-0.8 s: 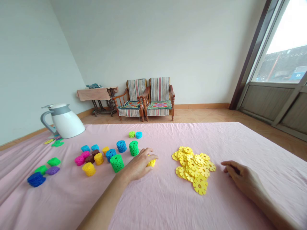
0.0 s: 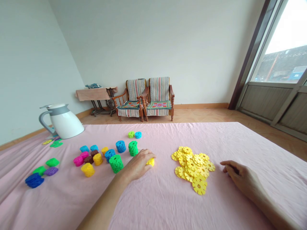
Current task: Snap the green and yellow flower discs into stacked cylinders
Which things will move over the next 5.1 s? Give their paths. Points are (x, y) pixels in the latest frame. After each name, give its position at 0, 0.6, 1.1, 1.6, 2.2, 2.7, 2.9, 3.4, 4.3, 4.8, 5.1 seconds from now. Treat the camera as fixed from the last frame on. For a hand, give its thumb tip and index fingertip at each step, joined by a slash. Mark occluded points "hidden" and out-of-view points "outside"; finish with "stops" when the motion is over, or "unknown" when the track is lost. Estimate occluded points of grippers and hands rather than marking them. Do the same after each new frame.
yellow flower disc: hidden hidden hidden hidden hidden hidden hidden (181, 172) (148, 158) stops
left hand: (150, 165)/(157, 162) (147, 166)/(152, 157) (148, 166)/(151, 160) (149, 166)/(152, 159) (139, 181)/(141, 189) (136, 187)/(139, 195) (154, 190)/(161, 193) (189, 182)/(185, 171) (148, 162)/(148, 154) (149, 163)/(148, 156) (160, 169)/(161, 166)
right hand: (226, 167)/(221, 165) (226, 167)/(221, 165) (226, 167)/(222, 166) (226, 167)/(222, 166) (226, 167)/(221, 164) (223, 163)/(219, 163) (222, 161)/(220, 162) (221, 161)/(219, 161) (218, 161)/(214, 162) stops

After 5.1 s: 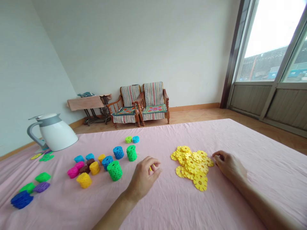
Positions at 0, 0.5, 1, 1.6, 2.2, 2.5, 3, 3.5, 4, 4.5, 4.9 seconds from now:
yellow flower disc: hidden (179, 170) (155, 158) (148, 160) (149, 161) (149, 161) (149, 161) (149, 161) hidden hidden hidden
yellow flower disc: hidden hidden hidden hidden hidden hidden (181, 172) (181, 171) (148, 159) stops
left hand: (160, 169)/(161, 166) (184, 177)/(183, 170) (154, 164)/(156, 158) (147, 165)/(148, 160) (170, 166)/(176, 162) (177, 159)/(184, 154) (180, 177)/(182, 170) (184, 180)/(183, 168) (149, 163)/(148, 155) (150, 166)/(150, 159) (156, 164)/(154, 152)

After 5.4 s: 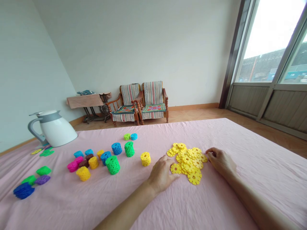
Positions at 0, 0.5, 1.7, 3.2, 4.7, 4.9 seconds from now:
yellow flower disc: (176, 169) (175, 175) (145, 155) (145, 155) hidden hidden
yellow flower disc: hidden hidden hidden (182, 146) (145, 155) (145, 154)
left hand: (180, 177)/(180, 166) (178, 185)/(177, 168) (143, 158)/(145, 154) (183, 149)/(185, 144) (146, 158)/(149, 147) (148, 157)/(150, 146)

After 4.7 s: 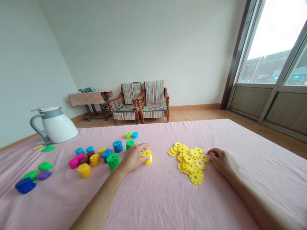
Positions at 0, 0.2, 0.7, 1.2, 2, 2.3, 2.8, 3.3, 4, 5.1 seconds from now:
yellow flower disc: hidden hidden hidden (174, 154) (147, 152) (146, 153) (146, 152) (147, 152) (147, 153) (144, 150)
left hand: (147, 157)/(151, 145) (150, 156)/(152, 144) (177, 156)/(176, 153) (176, 159)/(174, 155) (147, 156)/(147, 151) (146, 157)/(147, 151) (146, 157)/(146, 152) (146, 154)/(146, 146) (146, 177)/(150, 174) (143, 171)/(149, 164)

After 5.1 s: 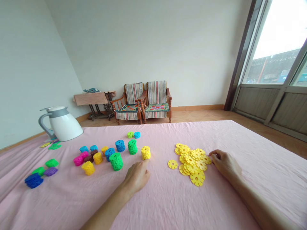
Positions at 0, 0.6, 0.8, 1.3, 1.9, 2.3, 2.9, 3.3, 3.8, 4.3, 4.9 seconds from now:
pile of yellow flower discs: (193, 162) (193, 162) (193, 162) (193, 162) (193, 162) (193, 162) (193, 162) (193, 162) (188, 161) (174, 167) (174, 165)
left hand: (145, 171)/(150, 163) (144, 165)/(149, 155) (142, 161)/(147, 151) (131, 141)/(140, 141) (131, 141)/(139, 142) (130, 140)/(139, 139) (145, 179)/(148, 186) (144, 180)/(147, 186) (143, 178)/(147, 184) stops
right hand: (212, 155)/(210, 156) (212, 154)/(210, 156) (212, 155)/(210, 157) (212, 155)/(209, 157) (212, 155)/(210, 157) (212, 155)/(210, 156) (213, 154)/(210, 155) (214, 155)/(209, 153) (196, 167)/(190, 156) (178, 166)/(171, 160) (189, 163)/(180, 157)

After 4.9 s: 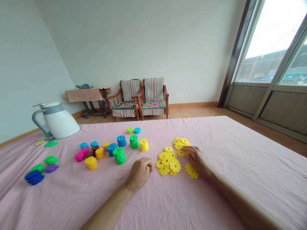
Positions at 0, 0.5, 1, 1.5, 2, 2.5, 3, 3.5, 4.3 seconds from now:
yellow flower disc: hidden (160, 163) (164, 158) (149, 161) hidden hidden hidden hidden hidden
yellow flower disc: hidden hidden hidden (161, 157) (161, 157) (152, 155) (149, 161) hidden hidden
yellow flower disc: hidden hidden hidden hidden hidden (158, 163) (158, 163) (158, 163) (149, 161)
left hand: (147, 169)/(152, 173) (164, 168)/(166, 156) (164, 164)/(166, 156) (147, 165)/(150, 159) (163, 161)/(163, 154) (153, 160)/(154, 154) (146, 164)/(151, 161) (157, 169)/(164, 162) (147, 165)/(151, 161)
right hand: (189, 154)/(180, 150) (208, 143)/(203, 140) (208, 144)/(203, 141) stops

